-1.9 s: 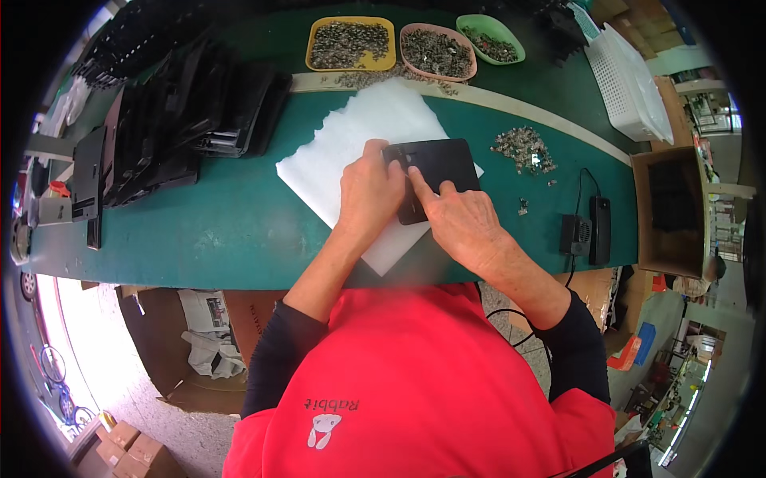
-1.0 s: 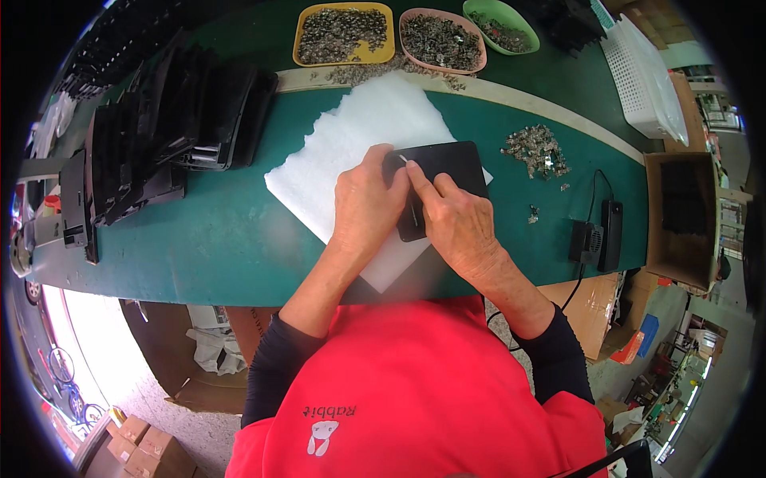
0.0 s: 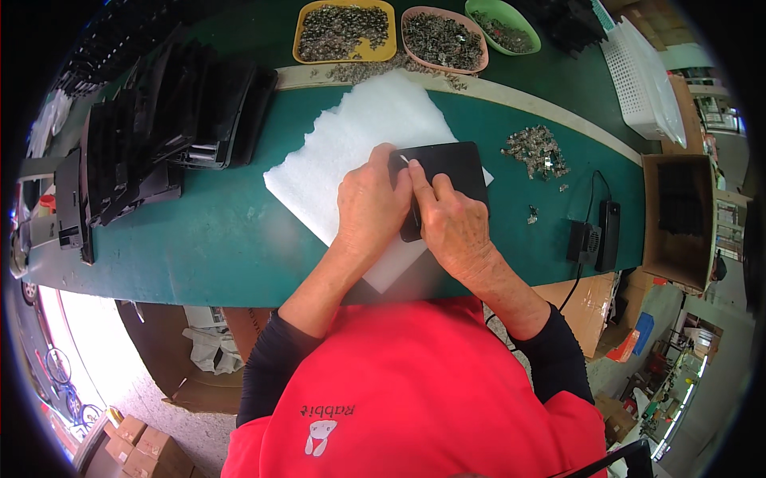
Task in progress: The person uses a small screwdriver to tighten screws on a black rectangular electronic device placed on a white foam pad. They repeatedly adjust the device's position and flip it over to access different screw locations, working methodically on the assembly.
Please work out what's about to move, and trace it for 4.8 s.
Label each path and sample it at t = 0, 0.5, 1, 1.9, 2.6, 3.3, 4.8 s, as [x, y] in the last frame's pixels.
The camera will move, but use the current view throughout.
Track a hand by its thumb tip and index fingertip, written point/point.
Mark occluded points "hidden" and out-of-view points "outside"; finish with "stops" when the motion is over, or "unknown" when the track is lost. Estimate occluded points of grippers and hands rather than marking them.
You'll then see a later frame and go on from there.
black rectangular plastic device panel: [438, 186] [438, 187] [438, 186] [437, 190] [418, 232] stops
small yellow-handled screwdriver: [413, 167] [412, 167] [412, 166] hidden [450, 186] [430, 128] [437, 159]
small metal clip: hidden hidden hidden hidden hidden [403, 138] [418, 172]
left hand: [404, 170]/[390, 153] [404, 170]/[390, 152] [404, 171]/[392, 151] [405, 167]/[392, 154] [357, 88]/[352, 85] [398, 129]/[395, 127] [409, 177]/[405, 175]
right hand: [424, 202]/[417, 164] [426, 203]/[418, 165] [423, 203]/[418, 164] [434, 174]/[426, 167] [445, 191]/[447, 190] [410, 134]/[409, 139] [428, 173]/[426, 170]

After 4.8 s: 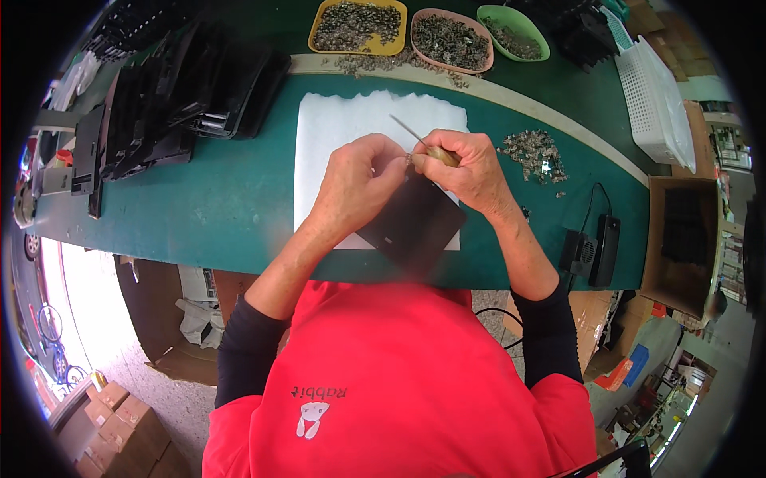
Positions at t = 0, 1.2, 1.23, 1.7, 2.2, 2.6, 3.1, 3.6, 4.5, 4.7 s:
black rectangular plastic device panel: [410, 222] [387, 209] [375, 210] [378, 182] [376, 183] [376, 184] [375, 182] [376, 184] [372, 194] [373, 193]
small yellow-handled screwdriver: [429, 147] [443, 128] [444, 129] [431, 154] [422, 157] [423, 168] [414, 170] [433, 163] [412, 168] [412, 168]
small metal clip: [409, 158] [425, 140] [426, 141] [421, 158] hidden hidden hidden hidden hidden hidden
left hand: [400, 162]/[397, 161] [390, 165]/[384, 153] [393, 162]/[388, 150] [402, 132]/[403, 118] [405, 131]/[403, 122] [408, 131]/[404, 122] [403, 129]/[401, 122] [386, 124]/[379, 116] [374, 149]/[360, 125] [373, 149]/[360, 124]
right hand: [418, 159]/[417, 157] [434, 141]/[430, 135] [434, 144]/[431, 137] [434, 159]/[434, 156] [435, 157]/[434, 156] [436, 159]/[432, 156] [432, 163]/[426, 158] [448, 171]/[433, 153] [432, 190]/[415, 164] [431, 189]/[415, 163]

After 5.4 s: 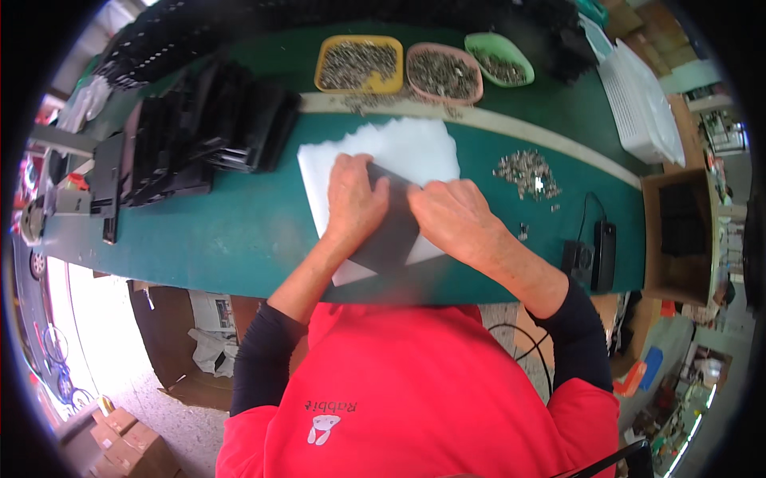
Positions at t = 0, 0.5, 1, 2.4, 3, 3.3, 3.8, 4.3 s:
small yellow-handled screwdriver: [414, 188] [428, 203] [425, 209] [454, 192] [454, 198] [452, 198] [450, 200] [444, 202]
left hand: [381, 181]/[367, 160] [334, 108]/[336, 105] [358, 97]/[362, 95] [359, 186]/[363, 183] [375, 184]/[380, 179] [375, 183]/[378, 181] [376, 180]/[373, 179] [378, 178]/[371, 180]
right hand: [425, 206]/[419, 197] [422, 211]/[427, 198] [419, 214]/[424, 199] [440, 201]/[443, 206] [441, 206]/[443, 211] [439, 206]/[442, 212] [437, 211]/[441, 215] [433, 212]/[436, 216]

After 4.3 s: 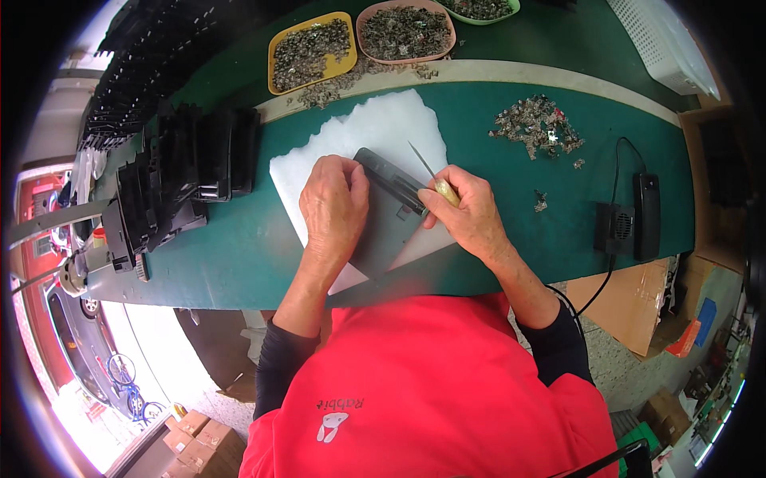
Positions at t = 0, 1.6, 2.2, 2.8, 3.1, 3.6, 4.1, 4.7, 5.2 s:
black rectangular plastic device panel: [378, 212] [387, 209] [379, 207] [380, 211] [381, 206] [368, 185] [351, 190] stops
small yellow-handled screwdriver: [437, 179] [443, 176] [395, 170] [390, 173] [426, 160] [489, 142] [419, 201] stops
white foam pad: [365, 188] [365, 188] [365, 188] [365, 188] [365, 188] [364, 205] [356, 185] stops
left hand: [356, 169]/[350, 172] [379, 186]/[369, 167] [377, 184]/[359, 156] [379, 183]/[368, 160] [381, 171]/[364, 155] [355, 160]/[356, 143] [392, 216]/[378, 192] [397, 216]/[387, 206] [394, 212]/[382, 197]
right hand: [424, 194]/[432, 196] [429, 191]/[440, 186] [420, 194]/[399, 165] [413, 197]/[393, 167] [398, 195]/[397, 189] [495, 160]/[483, 152] [425, 206]/[436, 207] [426, 203]/[431, 202] [436, 206]/[429, 204]

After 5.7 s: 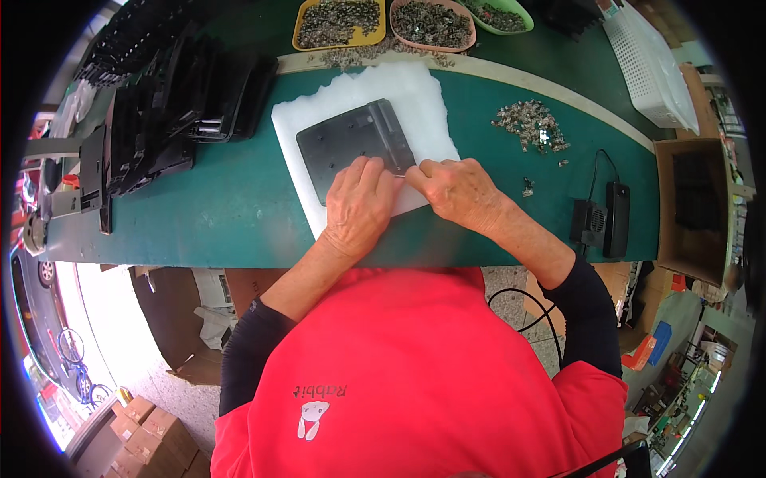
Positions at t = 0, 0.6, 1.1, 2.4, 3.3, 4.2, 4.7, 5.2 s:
black rectangular plastic device panel: [354, 151] [353, 150] [352, 147] [341, 151] [336, 150] [347, 148] [350, 150] [362, 143]
small yellow-handled screwdriver: [407, 177] [425, 144] [427, 115] [447, 113] [413, 137] [440, 112] [445, 143] [448, 172]
left hand: [393, 186]/[389, 167] [384, 157]/[380, 140] [396, 160]/[389, 139] [402, 188]/[402, 164] [402, 184]/[405, 166] [382, 174]/[382, 164] [381, 177]/[382, 171] [370, 170]/[352, 118]
right hand: [426, 181]/[426, 181] [427, 149]/[436, 154] [423, 122]/[420, 126] [416, 118]/[417, 110] [397, 130]/[390, 109] [412, 121]/[415, 122] [397, 185]/[402, 181] [439, 176]/[437, 166]

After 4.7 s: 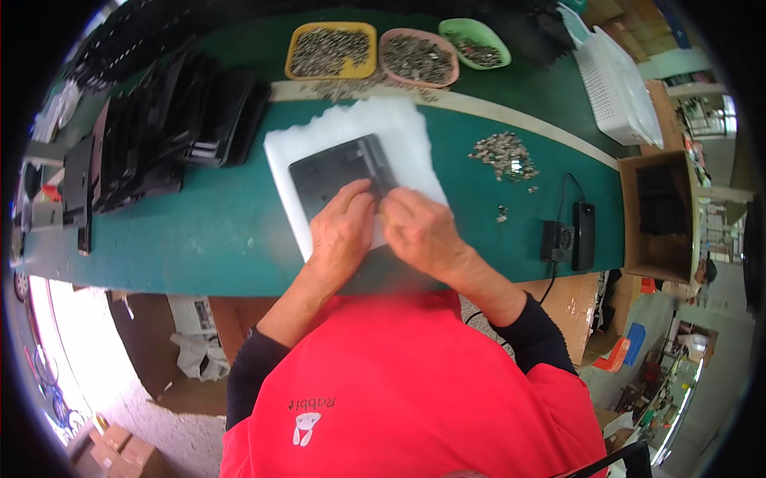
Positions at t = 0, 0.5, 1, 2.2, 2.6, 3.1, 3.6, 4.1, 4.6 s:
black rectangular plastic device panel: [343, 183] [352, 176] [359, 213] [520, 103] [516, 101] [512, 90] stops
small yellow-handled screwdriver: [427, 175] [429, 202] [496, 115] [545, 104] [537, 95] [537, 84] [580, 175] [541, 139] [484, 96]
green bowl of metal parts: [474, 44] [474, 44] [474, 44] [472, 43] [483, 44] [496, 52] [551, 148] [553, 155] [561, 150]
left hand: [367, 207]/[369, 201] [355, 200]/[340, 150] [354, 189]/[334, 171] [462, 72]/[461, 68] [465, 74]/[466, 72] [469, 83]/[474, 79] [505, 173]/[523, 157] [418, 100]/[422, 89] [419, 99]/[427, 87]
right hand: [384, 215]/[389, 212] [421, 206]/[418, 196] [479, 115]/[474, 123] [532, 102]/[532, 104] [527, 95]/[528, 103] [527, 78]/[522, 86] [575, 157]/[567, 162] [572, 162]/[570, 175] [477, 97]/[476, 96]

